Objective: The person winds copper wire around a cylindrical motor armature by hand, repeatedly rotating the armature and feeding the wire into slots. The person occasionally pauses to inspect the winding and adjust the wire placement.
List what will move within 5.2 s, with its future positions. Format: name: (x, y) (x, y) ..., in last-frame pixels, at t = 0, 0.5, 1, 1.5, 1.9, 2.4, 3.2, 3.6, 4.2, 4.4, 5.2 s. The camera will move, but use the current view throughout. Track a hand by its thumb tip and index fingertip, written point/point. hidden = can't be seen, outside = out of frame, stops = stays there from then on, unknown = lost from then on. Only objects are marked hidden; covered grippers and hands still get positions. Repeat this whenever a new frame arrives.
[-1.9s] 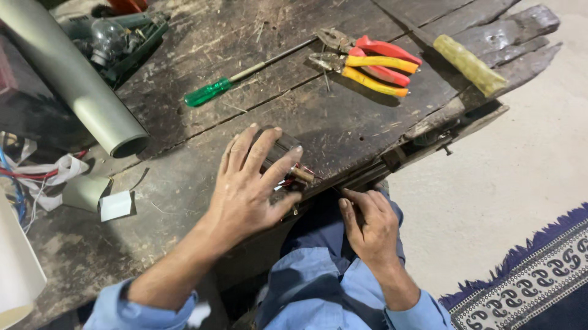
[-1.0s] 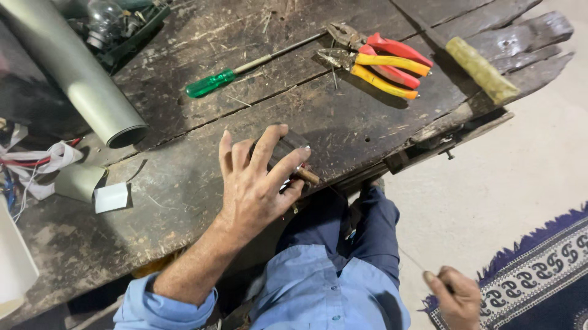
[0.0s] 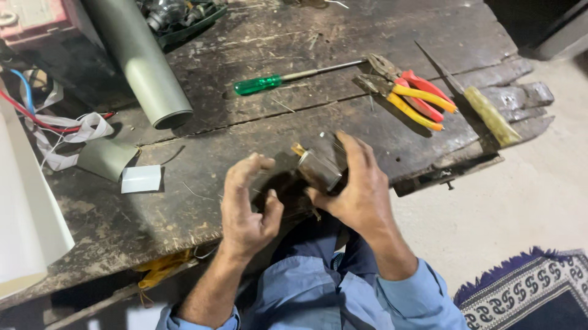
cylindrical metal motor core: (323, 165) (350, 186) (346, 180) (329, 162) (329, 160) (320, 157) (320, 157) (320, 157) (322, 157) (321, 162) (322, 163)
thin copper wire: (383, 260) (364, 242) (364, 242) (358, 223) (354, 213) (352, 238) (329, 212) (329, 223) (335, 203) (337, 198) (331, 196)
left hand: (270, 192)/(255, 156) (270, 202)/(252, 166) (267, 198)/(240, 157) (259, 187)/(241, 160) (329, 196)/(333, 174) (337, 247)/(364, 234) (317, 228)/(323, 235) (304, 198)/(310, 202) (310, 161)/(294, 122) (310, 164)/(289, 120) (329, 153)/(331, 125)
right hand: (309, 193)/(342, 132) (351, 226)/(358, 158) (338, 218)/(355, 151) (357, 201)/(389, 176) (361, 233)/(360, 213) (364, 265)/(362, 252) (341, 210)/(338, 205) (339, 225)/(339, 215) (343, 211)/(349, 207) (340, 210)/(347, 206) (336, 202)/(342, 199)

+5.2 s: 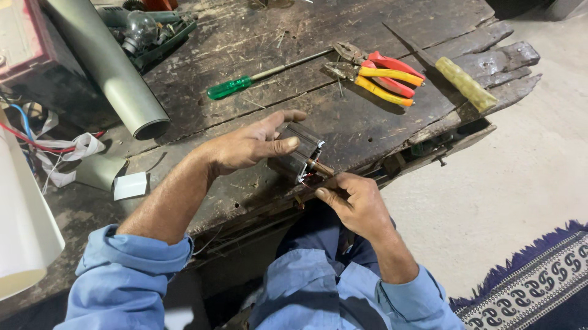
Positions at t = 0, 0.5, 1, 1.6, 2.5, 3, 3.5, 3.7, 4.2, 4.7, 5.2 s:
cylindrical metal motor core: (296, 154) (295, 153) (296, 154) (296, 153) (291, 151) (284, 154) (283, 154) (285, 155) (296, 159) (342, 166) (344, 164)
thin copper wire: (311, 185) (314, 183) (311, 176) (311, 163) (325, 149) (321, 158) (339, 168) (336, 168) (341, 185) (366, 229) (363, 232)
left hand: (295, 142)/(304, 117) (279, 135)/(278, 111) (267, 141)/(259, 122) (262, 140)/(262, 130) (254, 153)/(259, 129) (245, 149)/(252, 128) (255, 159)/(261, 139) (257, 154)/(266, 140) (263, 159)/(277, 145) (279, 179)/(291, 163) (283, 177)/(301, 142)
right hand: (319, 192)/(326, 188) (321, 190)/(327, 184) (316, 182)/(317, 175) (327, 174)/(317, 160) (345, 164)/(337, 149) (335, 172)/(330, 163) (356, 182)/(352, 176) (382, 194)/(376, 190) (348, 208)/(355, 180) (371, 187)/(372, 169) (368, 182)/(378, 178)

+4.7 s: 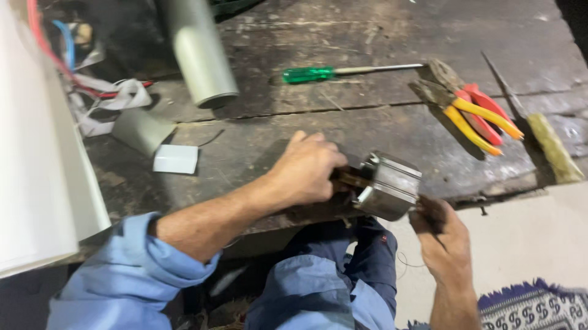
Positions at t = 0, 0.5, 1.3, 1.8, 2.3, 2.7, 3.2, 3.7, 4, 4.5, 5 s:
cylindrical metal motor core: (390, 187) (394, 186) (361, 191) (368, 183) (373, 180) (380, 173) (413, 223) (440, 248) (441, 242) (450, 244) (443, 231)
thin copper wire: (405, 262) (396, 262) (387, 215) (398, 232) (410, 251) (421, 268) (385, 200) (413, 245) (429, 262) (449, 252) (460, 232)
left hand: (324, 183)/(341, 169) (336, 186)/(368, 154) (371, 219)/(408, 176) (359, 229)/(416, 163) (386, 195)/(398, 136) (332, 171)/(318, 127) (360, 212)/(362, 196) (403, 263)/(408, 247) (420, 279)/(428, 265) (428, 269)/(444, 256) (414, 263)/(437, 254)
right hand: (412, 216)/(417, 198) (407, 209)/(418, 207) (387, 220)/(393, 240) (403, 269)/(403, 268) (352, 214)/(408, 145) (365, 203)/(388, 136) (379, 230)/(455, 214) (418, 235)/(483, 238) (448, 245)/(485, 247) (418, 244)/(493, 231) (429, 266)/(473, 205)

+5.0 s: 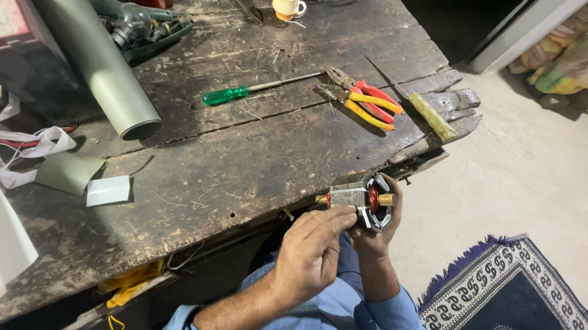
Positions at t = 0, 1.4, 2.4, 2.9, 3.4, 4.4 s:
cylindrical metal motor core: (360, 201) (282, 171) (283, 165) stops
thin copper wire: (372, 198) hidden (350, 256) (329, 219) (293, 200) (298, 192)
left hand: (337, 230)/(349, 216) (253, 217)/(257, 183) (347, 246)/(341, 229) (327, 230)/(325, 234) (271, 196)/(281, 206) (292, 164)/(293, 130)
right hand: (354, 232)/(382, 176) (273, 189)/(287, 122) (362, 267)/(365, 260) (359, 200)/(362, 197) (311, 219)/(308, 208) (309, 206)/(315, 204)

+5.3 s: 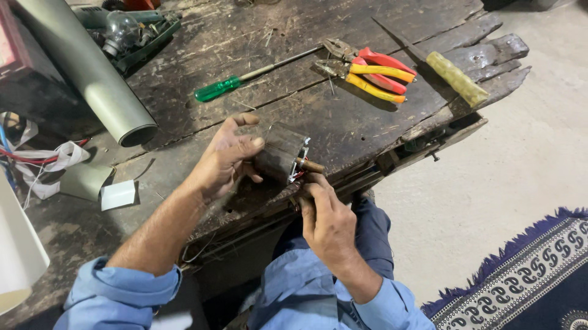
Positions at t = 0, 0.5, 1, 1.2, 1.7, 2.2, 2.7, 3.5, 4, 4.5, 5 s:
cylindrical metal motor core: (282, 154) (281, 153) (275, 153) (275, 153) (275, 156) (273, 154) (273, 153) (286, 162) (284, 165) stops
thin copper wire: (300, 176) (298, 176) (295, 173) (296, 177) (295, 165) (296, 157) (298, 150) (330, 192) (320, 182) (326, 189) (322, 197)
left hand: (259, 139)/(257, 118) (246, 145)/(243, 128) (241, 162)/(250, 131) (240, 161)/(246, 140) (239, 164)/(249, 144) (243, 163)/(231, 150) (247, 159)/(246, 133) (255, 169)/(262, 149) (252, 170)/(260, 152) (240, 169)/(260, 125) (299, 194)/(297, 148)
right hand: (304, 199)/(309, 185) (299, 183)/(305, 178) (299, 186)/(301, 180) (303, 184)/(311, 178) (308, 174)/(306, 161) (315, 163)/(312, 154) (324, 162)/(320, 156) (356, 198)/(352, 194) (327, 185)/(333, 183) (332, 194)/(339, 196) (329, 207)/(344, 225)

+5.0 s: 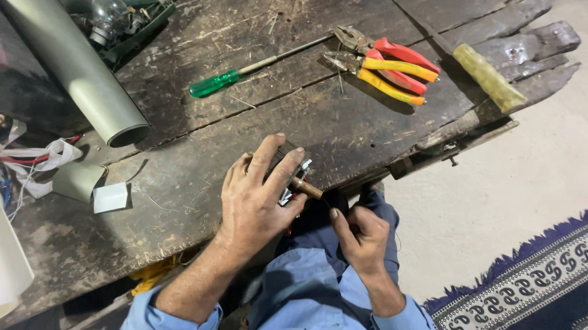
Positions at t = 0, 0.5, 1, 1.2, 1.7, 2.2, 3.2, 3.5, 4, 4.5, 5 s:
cylindrical metal motor core: (283, 171) (282, 171) (282, 167) (284, 163) (301, 187) (287, 163) stops
thin copper wire: (326, 202) (339, 209) (399, 271) hidden hidden hidden (360, 234) (309, 201) (316, 202) (307, 203) (304, 194)
left hand: (301, 198)/(300, 152) (301, 195)/(296, 146) (268, 219)/(199, 141) (237, 216)/(183, 158) (220, 211)/(189, 176) (223, 202)/(194, 177) (348, 240)/(347, 236) (293, 201)/(306, 215) (248, 189)/(247, 179) (279, 151)/(293, 119) (258, 138)/(262, 113)
right hand: (334, 210)/(349, 229) (384, 256)/(400, 274) (293, 239)/(340, 167) (271, 189)/(312, 121) (291, 221)/(325, 167) (274, 187)/(306, 133) (415, 243)/(421, 240) (326, 199)/(320, 193) (332, 212)/(336, 207) (322, 210)/(329, 207) (311, 209)/(315, 199)

